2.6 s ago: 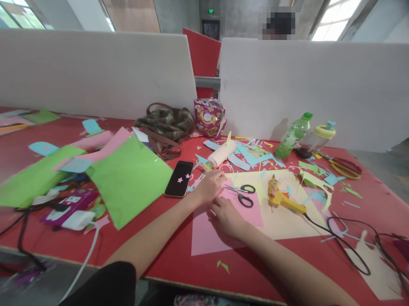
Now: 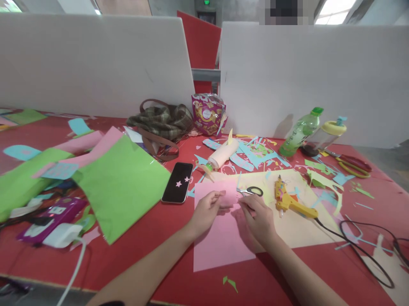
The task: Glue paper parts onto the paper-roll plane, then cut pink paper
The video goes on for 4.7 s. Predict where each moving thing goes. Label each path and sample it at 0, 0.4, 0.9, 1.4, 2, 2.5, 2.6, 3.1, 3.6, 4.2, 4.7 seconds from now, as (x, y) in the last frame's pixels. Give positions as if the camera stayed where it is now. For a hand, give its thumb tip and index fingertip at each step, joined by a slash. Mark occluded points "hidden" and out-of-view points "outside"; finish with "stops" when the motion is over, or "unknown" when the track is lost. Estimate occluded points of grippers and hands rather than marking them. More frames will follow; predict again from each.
small pink paper sheet: (225, 190) (229, 194) (231, 192) (232, 193) (233, 197) (233, 199) (231, 198) (221, 187) (215, 176) (229, 158) (233, 165)
left hand: (224, 198)/(225, 197) (232, 205)/(234, 201) (234, 209)/(237, 204) (233, 207)/(231, 203) (233, 210)/(233, 207) (234, 212)/(233, 219) (233, 210)/(232, 217) (224, 196)/(220, 201) (216, 185)/(214, 191) (230, 167)/(227, 167) (234, 175)/(232, 174)
right hand: (244, 204)/(238, 205) (239, 208)/(236, 209) (238, 208)/(236, 210) (241, 205)/(242, 196) (236, 208)/(239, 198) (235, 210)/(236, 203) (239, 206)/(239, 199) (253, 202)/(247, 199) (256, 196)/(258, 199) (239, 209)/(243, 208) (244, 208)/(242, 209)

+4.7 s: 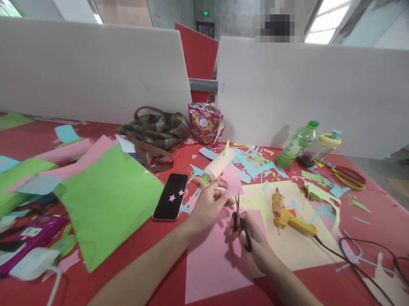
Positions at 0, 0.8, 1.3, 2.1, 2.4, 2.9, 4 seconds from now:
black-handled scissors: (238, 216) (239, 215) (239, 218) (241, 220) (239, 221) (235, 224) (253, 217)
small pink paper sheet: (231, 181) (234, 187) (236, 187) (240, 189) (240, 191) (237, 194) (221, 203)
left hand: (232, 192)/(229, 190) (235, 197)/(233, 195) (235, 197)/(233, 193) (237, 201)/(235, 194) (234, 202)/(233, 191) (226, 205)/(228, 194) (233, 233)/(241, 203)
right hand: (242, 231)/(239, 230) (240, 228)/(240, 231) (240, 228)/(243, 231) (246, 231)/(244, 231) (243, 232)/(245, 233) (235, 237)/(244, 237) (238, 228)/(251, 222)

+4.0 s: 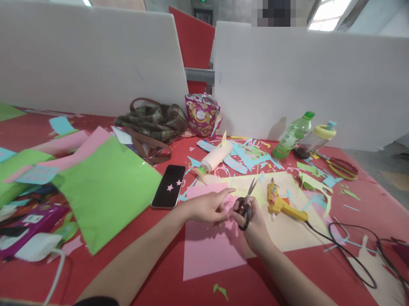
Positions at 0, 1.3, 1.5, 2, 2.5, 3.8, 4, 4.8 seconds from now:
black-handled scissors: (246, 202) (243, 204) (241, 205) (242, 205) (243, 204) (244, 204) (243, 206) (233, 223)
tiny pink paper cutout: (231, 212) (227, 218) (226, 218) (227, 217) (228, 216) (228, 214) (227, 215) (221, 212)
left hand: (227, 218)/(236, 191) (227, 215)/(225, 226) (227, 215)/(223, 226) (226, 216)/(224, 228) (228, 216)/(226, 228) (227, 216)/(224, 229) (228, 217)/(227, 230) (220, 211)/(215, 221)
right hand: (232, 213)/(245, 208) (232, 214)/(245, 207) (230, 215)/(243, 208) (231, 214)/(244, 207) (234, 215)/(245, 206) (233, 214)/(245, 207) (232, 215)/(244, 209) (246, 239)/(237, 228)

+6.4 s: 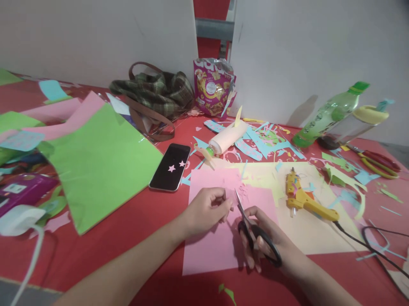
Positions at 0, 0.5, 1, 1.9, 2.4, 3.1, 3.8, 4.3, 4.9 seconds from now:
tiny pink paper cutout: (233, 200) (232, 202) (232, 204) (234, 208) (235, 207) (236, 206) stops
left hand: (233, 201)/(224, 214) (234, 206)/(229, 217) (234, 206)/(228, 217) (234, 208)/(228, 221) (236, 207)/(230, 220) (235, 205)/(231, 218) (236, 203)/(231, 218) (238, 203)/(229, 218) (238, 203)/(234, 220)
right hand: (258, 240)/(248, 227) (263, 243)/(247, 229) (258, 243)/(245, 229) (255, 244)/(246, 231) (256, 240)/(246, 229) (257, 233)/(245, 227) (253, 235)/(245, 227) (248, 233)/(242, 227) (245, 231)/(242, 228)

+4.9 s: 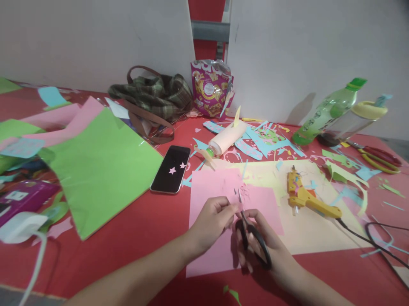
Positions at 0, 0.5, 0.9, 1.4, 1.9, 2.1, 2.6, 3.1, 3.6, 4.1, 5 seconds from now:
black-handled scissors: (243, 218) (244, 219) (255, 211) (262, 211) (257, 215) (257, 211) (266, 205) (258, 207) (251, 224) (249, 223) (248, 221)
tiny pink paper cutout: (240, 207) (240, 206) (242, 209) (248, 234) (248, 231) (247, 224) (251, 217) (241, 205) (238, 202) stops
left hand: (240, 203)/(236, 220) (239, 203)/(236, 219) (238, 207)/(233, 222) (250, 237)/(236, 243) (246, 238)/(232, 243) (241, 231)/(233, 239) (250, 223)/(243, 233) (242, 205)/(233, 218) (239, 201)/(233, 212) (241, 204)/(236, 218) (242, 206)/(236, 220)
right hand: (248, 231)/(244, 228) (247, 232)/(245, 227) (258, 227)/(256, 216) (251, 232)/(262, 211) (248, 242)/(257, 213) (248, 235)/(258, 210) (253, 221)/(267, 202) (261, 227)/(259, 209) (264, 244)/(251, 228) (270, 249)/(250, 229) (265, 246)/(250, 228)

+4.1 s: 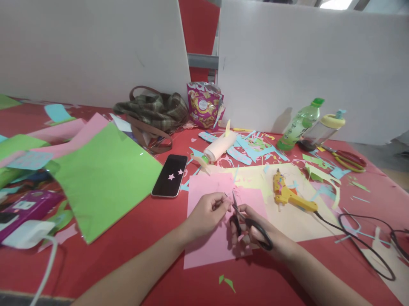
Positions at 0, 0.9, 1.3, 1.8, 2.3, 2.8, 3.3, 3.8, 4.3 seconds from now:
right hand: (252, 230)/(240, 221) (249, 229)/(239, 220) (247, 227)/(238, 223) (249, 226)/(241, 224) (249, 227)/(241, 223) (248, 227)/(241, 223) (247, 226)/(240, 223) (248, 224)/(239, 223) (246, 223)/(238, 222)

